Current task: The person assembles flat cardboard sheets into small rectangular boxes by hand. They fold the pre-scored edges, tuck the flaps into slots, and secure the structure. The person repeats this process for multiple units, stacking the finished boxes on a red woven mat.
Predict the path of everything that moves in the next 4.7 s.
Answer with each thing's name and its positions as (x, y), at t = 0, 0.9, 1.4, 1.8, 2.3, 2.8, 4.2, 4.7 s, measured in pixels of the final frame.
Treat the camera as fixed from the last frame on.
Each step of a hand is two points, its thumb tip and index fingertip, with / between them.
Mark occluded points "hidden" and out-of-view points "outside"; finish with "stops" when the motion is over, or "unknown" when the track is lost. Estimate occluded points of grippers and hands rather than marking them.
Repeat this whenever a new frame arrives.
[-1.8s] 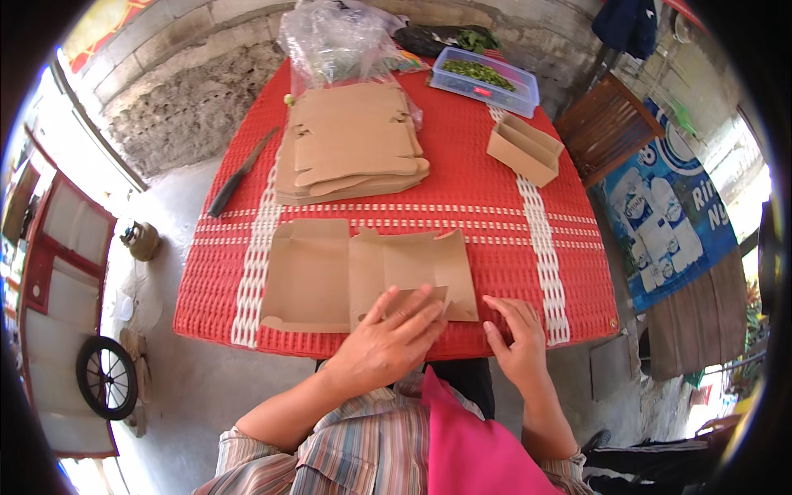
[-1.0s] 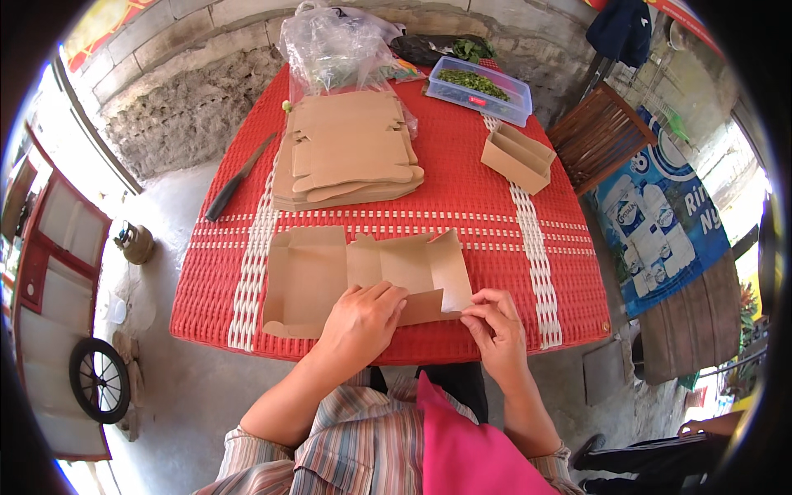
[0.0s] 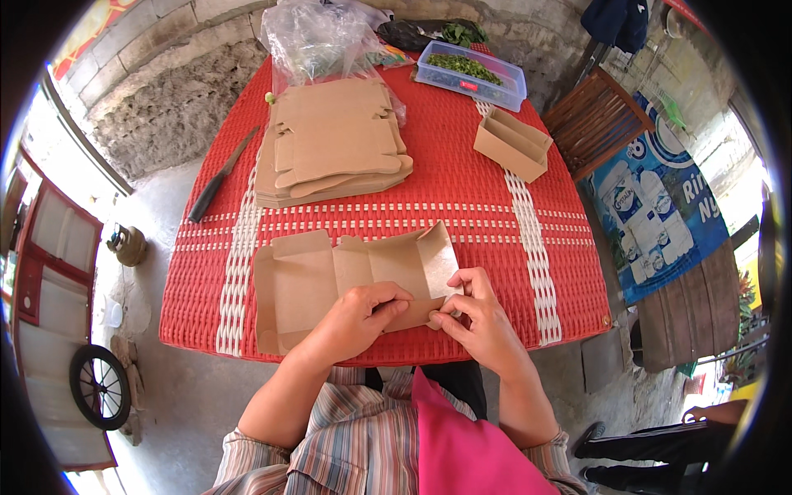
left hand: (402, 306)/(405, 303) (404, 307)/(415, 300) (404, 307)/(415, 303) (402, 303)/(417, 298) (403, 302)/(417, 292) (398, 300)/(412, 290) (406, 323)/(424, 306) (403, 303)/(411, 295)
right hand: (435, 318)/(447, 317) (432, 320)/(443, 317) (430, 318)/(441, 313) (440, 312)/(449, 308) (436, 307)/(443, 299) (434, 297)/(443, 292) (423, 310)/(421, 268) (421, 306)/(419, 276)

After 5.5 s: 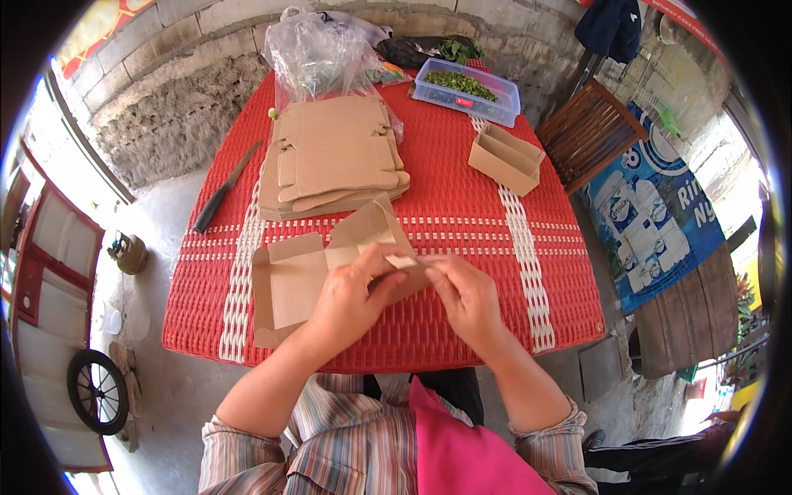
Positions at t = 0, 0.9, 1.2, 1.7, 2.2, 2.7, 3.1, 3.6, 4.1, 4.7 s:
brown cardboard folding box with lid: (340, 256) (335, 223) (363, 243) (362, 204) (376, 225) (377, 217) (385, 221) (388, 213) (387, 212) (381, 215)
left hand: (397, 276)/(396, 252) (336, 250)/(335, 243) (353, 233)/(374, 228) (378, 230)/(405, 197) (376, 242)/(400, 198) (382, 243)/(408, 228) (386, 240)/(394, 226) (393, 238)/(395, 228) (395, 243)/(393, 238) (392, 244)/(398, 244)
right hand: (430, 275)/(428, 264) (423, 287)/(436, 240) (419, 286)/(428, 246) (398, 276)/(386, 244) (400, 279)/(393, 242) (404, 281)/(406, 262) (403, 277)/(410, 270) (420, 252)/(428, 256) (426, 248)/(437, 256) (429, 245)/(435, 240)

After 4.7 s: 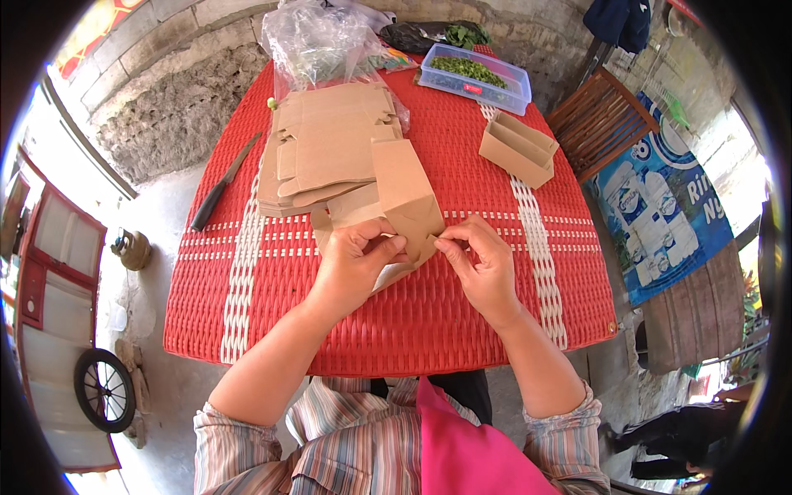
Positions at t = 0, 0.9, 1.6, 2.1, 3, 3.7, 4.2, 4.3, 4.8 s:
brown cardboard folding box with lid: (386, 210) (401, 238) (428, 208) (401, 212) (408, 199) (434, 192) (398, 185) (390, 191) (379, 196)
left hand: (399, 241)/(406, 240) (423, 308)/(438, 299) (359, 256)/(388, 243) (448, 292)/(441, 247) (433, 270)/(408, 247) (417, 258)/(431, 238) (415, 257)/(425, 237) (416, 260)/(426, 238) (404, 244)/(414, 226)
right hand: (438, 243)/(445, 237) (492, 202)/(473, 183) (483, 206)/(460, 205) (459, 216)/(455, 208) (441, 237)/(447, 223) (453, 218)/(459, 223) (445, 231)/(450, 212) (444, 231)/(451, 212) (424, 252)/(429, 240)

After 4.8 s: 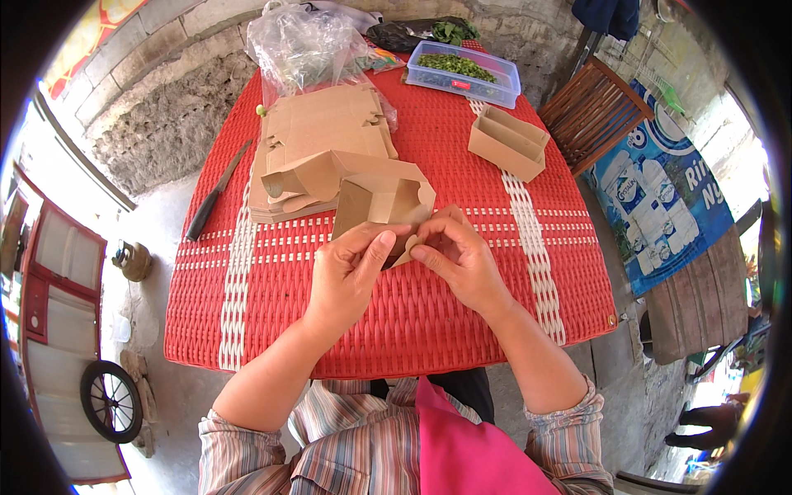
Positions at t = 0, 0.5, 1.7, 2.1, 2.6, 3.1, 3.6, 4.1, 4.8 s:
brown cardboard folding box with lid: (365, 198) (360, 214) (348, 233) (347, 225) (356, 215) (363, 206) (373, 215) (379, 216) (386, 209)
left hand: (392, 245)/(401, 226) (388, 240)/(387, 229) (387, 248)/(378, 224) (381, 231)/(378, 211) (392, 238)/(390, 215) (399, 271)/(411, 244) (402, 262)/(404, 226) (402, 260)/(403, 234) (412, 281)/(431, 253)
right hand: (413, 252)/(417, 239) (409, 263)/(417, 264) (411, 256)/(421, 250) (416, 249)/(422, 242) (411, 253)/(436, 216) (424, 253)/(424, 218) (443, 256)/(433, 237) (439, 253)/(428, 238) (430, 264)/(447, 199)

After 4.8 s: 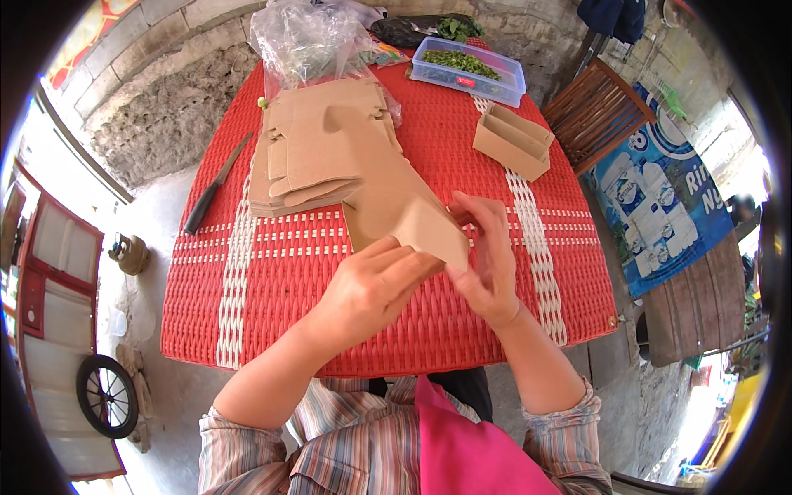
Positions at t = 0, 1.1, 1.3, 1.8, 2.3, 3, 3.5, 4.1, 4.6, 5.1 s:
brown cardboard folding box with lid: (394, 204) (371, 218) (366, 231) (364, 223) (358, 230) (361, 244) (356, 232) (368, 240) (407, 220) (431, 235)
left hand: (418, 278)/(438, 250) (404, 250)/(399, 243) (416, 255)/(410, 247) (417, 247)/(408, 240) (416, 246)/(413, 237) (416, 262)/(418, 242) (405, 243)/(411, 233) (411, 253)/(421, 242) (420, 260)/(439, 234) (380, 248)/(396, 239)
right hand: (437, 261)/(457, 196) (440, 240)/(448, 231) (437, 244)/(448, 241) (439, 245)/(445, 238) (433, 247)/(439, 238) (435, 260)/(441, 252) (420, 262)/(432, 243) (433, 255)/(444, 240) (467, 224)/(483, 216) (495, 204)/(505, 209)

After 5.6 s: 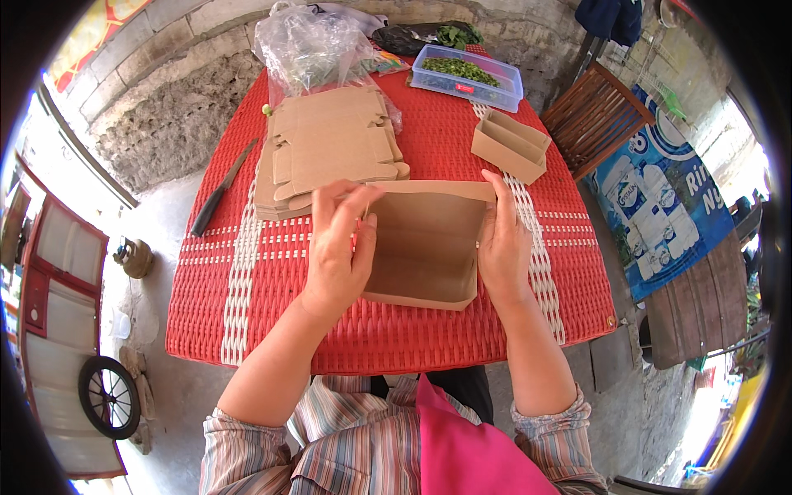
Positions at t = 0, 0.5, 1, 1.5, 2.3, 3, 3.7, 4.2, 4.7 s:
brown cardboard folding box with lid: (423, 243) (440, 263) (464, 205) (410, 173) (359, 184) (341, 221) (338, 229) (337, 240) (332, 208)
left hand: (367, 220)/(376, 189) (362, 233)/(387, 218) (367, 224)/(370, 215) (407, 244)/(404, 239) (402, 246)/(398, 244) (400, 240)/(396, 232) (396, 239)/(396, 229) (393, 239)/(396, 233) (396, 214)/(394, 211)
right hand: (489, 208)/(497, 168) (482, 205)/(480, 170) (531, 184)/(515, 172) (438, 216)/(431, 243) (430, 224)/(423, 227) (422, 238)/(422, 230) (425, 236)/(423, 228) (423, 242)/(422, 234) (421, 215)/(420, 209)

